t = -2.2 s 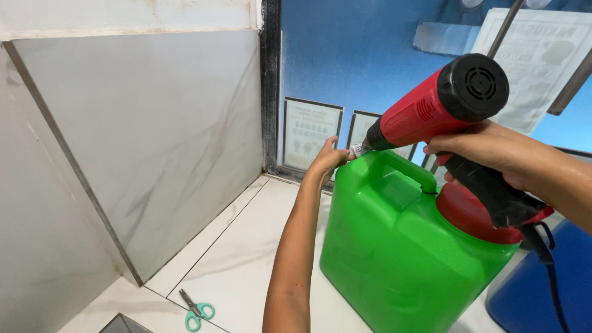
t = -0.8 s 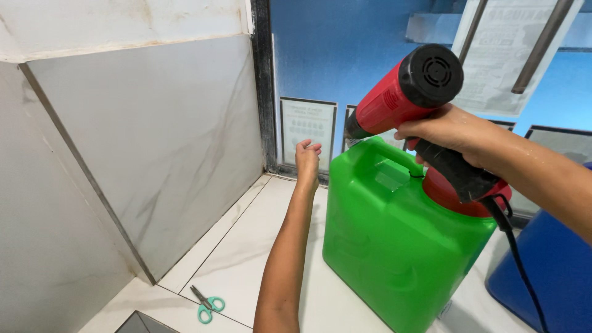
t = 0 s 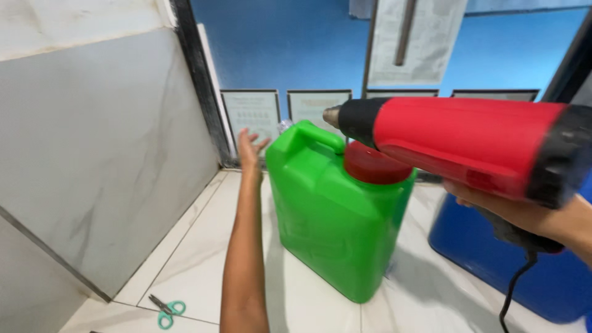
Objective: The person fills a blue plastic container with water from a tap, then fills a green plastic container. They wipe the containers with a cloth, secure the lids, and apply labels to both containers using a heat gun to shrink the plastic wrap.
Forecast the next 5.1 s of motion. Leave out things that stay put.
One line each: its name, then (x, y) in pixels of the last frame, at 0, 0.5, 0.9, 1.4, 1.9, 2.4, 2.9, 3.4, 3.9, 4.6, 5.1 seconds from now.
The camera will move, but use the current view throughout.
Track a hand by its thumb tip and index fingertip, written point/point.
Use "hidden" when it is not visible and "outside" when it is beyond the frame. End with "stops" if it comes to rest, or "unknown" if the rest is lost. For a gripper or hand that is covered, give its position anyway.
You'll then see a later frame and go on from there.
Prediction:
red and black heat gun: (472, 148) outside outside (557, 282) (547, 276) (543, 284) (558, 287) outside outside outside outside
left hand: (243, 133)/(248, 129) (362, 286)/(367, 278) (371, 276)/(370, 269) (368, 276)/(367, 268) (366, 279)/(365, 272) (366, 279)/(365, 270) (367, 320)/(370, 304) (392, 299)/(390, 282) outside outside outside/(530, 331)
right hand: (450, 189)/(450, 161) outside (524, 328)/(514, 325) (488, 311)/(480, 308) (484, 306)/(477, 305) (487, 314)/(479, 311) (483, 311)/(471, 308) outside outside (559, 205)/(546, 198) (539, 234)/(532, 225)

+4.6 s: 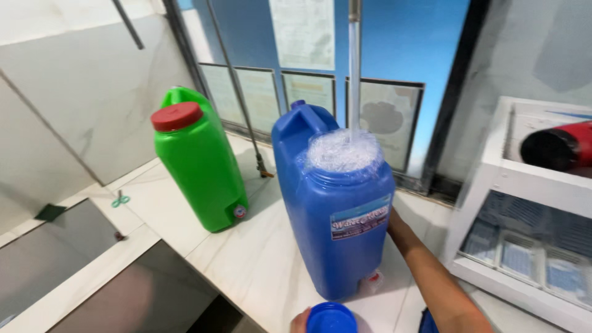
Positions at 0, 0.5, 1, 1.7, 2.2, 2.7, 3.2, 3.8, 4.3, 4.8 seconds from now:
round blue screw lid: (331, 320) (284, 287) (300, 253) (267, 201) (296, 127) (294, 124) (350, 138) (346, 135) (347, 146) (342, 149)
left hand: (323, 328)/(305, 290) (293, 306)/(244, 264) (281, 240)/(272, 242) (253, 197)/(255, 186) (289, 123)/(287, 110) (290, 123)/(286, 112) (366, 160)/(347, 131) (331, 134)/(347, 121) (328, 148)/(319, 133) (321, 143)/(308, 119)
right hand: (357, 187)/(353, 179) (365, 217)/(365, 208) (368, 200)/(364, 198) (356, 189)/(353, 187) (356, 189)/(353, 184) (369, 216)/(370, 202) (384, 114)/(367, 106) (361, 109)/(348, 113) (337, 115)/(328, 123) (351, 125)/(341, 123)

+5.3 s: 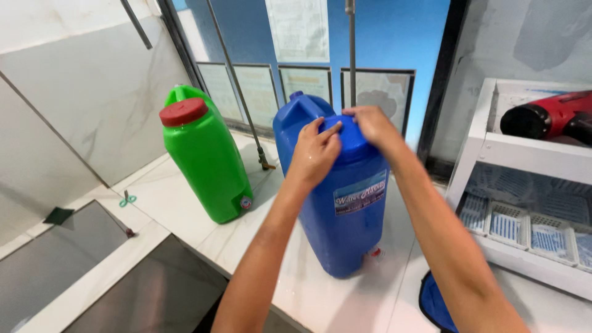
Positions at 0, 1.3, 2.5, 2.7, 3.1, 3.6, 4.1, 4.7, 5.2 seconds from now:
left hand: (339, 136)/(338, 122) (352, 155)/(355, 123) (362, 151)/(356, 122) (356, 158)/(359, 132) (377, 156)/(366, 128) (384, 147)/(360, 122) (359, 165)/(364, 134) (363, 161)/(358, 133) (353, 169)/(352, 143)
right hand: (357, 120)/(345, 114) (362, 118)/(348, 113) (364, 122)/(348, 116) (369, 128)/(354, 119) (360, 125)/(347, 124) (345, 120)/(334, 120) (377, 127)/(365, 119) (366, 124)/(351, 119) (459, 185)/(453, 176)

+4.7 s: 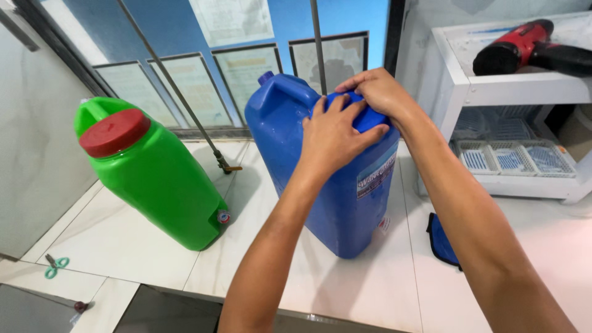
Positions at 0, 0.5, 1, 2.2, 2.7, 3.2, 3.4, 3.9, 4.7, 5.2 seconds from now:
red and black heat gun: (518, 49) (518, 49) (518, 49) (516, 49) (532, 31) (551, 92) (548, 99) (336, 85) (224, 57) (216, 52)
round blue screw lid: (356, 112) (345, 120) stops
small printed shrink seal: hidden hidden hidden (517, 84) (247, 85) (266, 79) (273, 84) (284, 82) (282, 83) (277, 81)
left hand: (384, 134)/(365, 105) (373, 146)/(364, 117) (447, 203)/(449, 195) (452, 101)/(441, 105) (246, 81)/(244, 86) (278, 68)/(279, 73) (290, 71)/(287, 76) (301, 78)/(302, 67) (285, 82)/(284, 72) (276, 87)/(277, 75)
right hand: (361, 95)/(341, 92) (454, 137)/(445, 130) (496, 175)/(493, 168) (510, 67)/(520, 51) (526, 69)/(534, 50) (547, 165)/(553, 155) (553, 192)/(560, 181) (358, 135)/(371, 129) (263, 103)/(280, 105) (259, 97)/(274, 98)

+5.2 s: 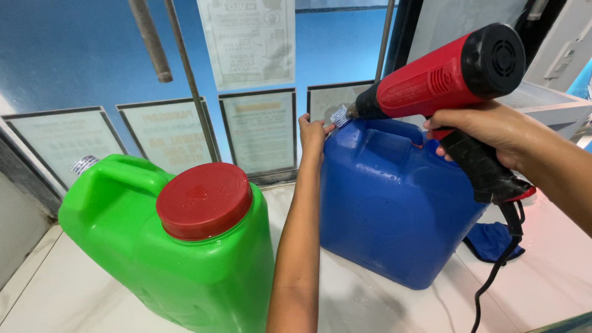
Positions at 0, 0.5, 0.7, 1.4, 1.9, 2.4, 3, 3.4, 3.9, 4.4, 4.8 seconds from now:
red and black heat gun: (438, 80) (423, 77) (426, 71) outside (586, 186) (515, 229) (502, 226) (500, 231) (547, 159) (497, 86) (506, 90)
left hand: (318, 125)/(307, 113) (318, 125)/(306, 114) (314, 128)/(304, 115) (330, 106)/(326, 95) (454, 261)/(453, 256) (403, 253)/(390, 245) (396, 258)/(385, 249) (402, 258)/(388, 250) (407, 260)/(400, 250) (460, 229)/(456, 221) (457, 227)/(456, 222)
right hand: (429, 128)/(428, 129) (419, 122)/(418, 121) (420, 117)/(418, 115) outside/(586, 177) (587, 212)/(562, 214) (528, 251)/(517, 251) (514, 249)/(501, 247) (515, 252)/(502, 251) (550, 184)/(538, 188) (502, 101)/(502, 89) (474, 159)/(468, 157)

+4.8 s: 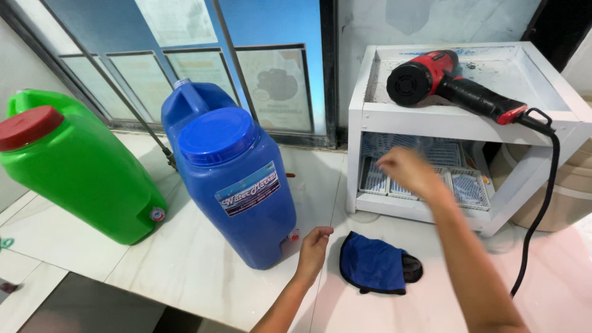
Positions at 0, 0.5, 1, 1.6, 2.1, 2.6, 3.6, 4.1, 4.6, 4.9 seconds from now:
red and black heat gun: (433, 76) (433, 76) (433, 76) (433, 76) (433, 76) (433, 76) (421, 77) (452, 58) (372, 134) (372, 141)
large printed shrink band: hidden (369, 178) (381, 192) (268, 156) (221, 139) (224, 139) (227, 148) (218, 148) stops
left hand: (326, 237)/(334, 231) (318, 232)/(326, 228) (351, 186)/(363, 188) (230, 176)/(228, 153) (174, 126)/(170, 120) (181, 128)/(186, 126) (242, 105)/(243, 94) (232, 103)/(236, 96) (233, 111)/(240, 108) (220, 102)/(224, 102)
right hand: (387, 166)/(385, 162) (369, 168)/(368, 165) (401, 188)/(390, 182) (320, 151)/(304, 127) (252, 113)/(235, 94) (247, 111)/(239, 87) (433, 104)/(445, 94) (424, 116)/(424, 101) (370, 174)/(361, 170) (370, 182)/(360, 177)

